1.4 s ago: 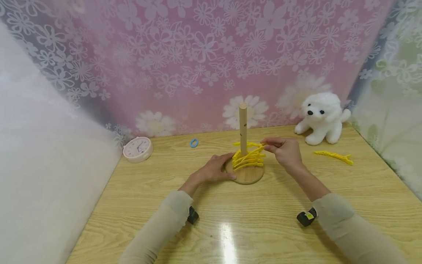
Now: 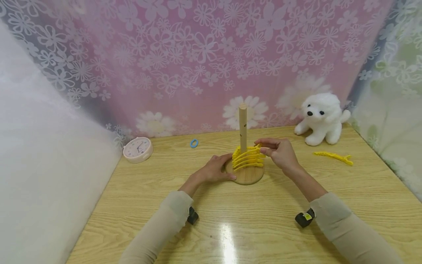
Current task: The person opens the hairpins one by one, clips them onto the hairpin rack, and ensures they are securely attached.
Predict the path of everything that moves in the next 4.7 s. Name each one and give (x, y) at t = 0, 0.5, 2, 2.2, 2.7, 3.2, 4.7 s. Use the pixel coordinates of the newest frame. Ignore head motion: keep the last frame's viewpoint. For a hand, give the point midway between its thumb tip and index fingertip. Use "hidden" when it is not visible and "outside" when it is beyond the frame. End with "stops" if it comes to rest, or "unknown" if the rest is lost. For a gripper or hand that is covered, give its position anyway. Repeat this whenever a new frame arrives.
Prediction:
yellow hair clip: (334, 155) (334, 155) (334, 155) (334, 155) (334, 155) (333, 156) (293, 148)
right hand: (261, 145) (261, 144) (344, 150) (348, 152) (345, 158) (344, 159) (305, 149)

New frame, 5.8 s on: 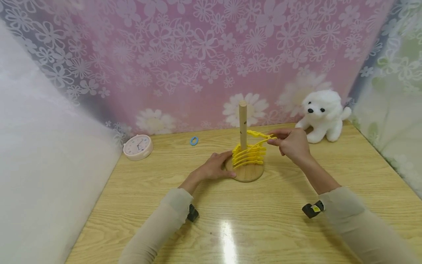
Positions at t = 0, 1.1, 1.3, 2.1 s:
yellow hair clip: (260, 137) (247, 143) stops
right hand: (271, 137) (260, 142) stops

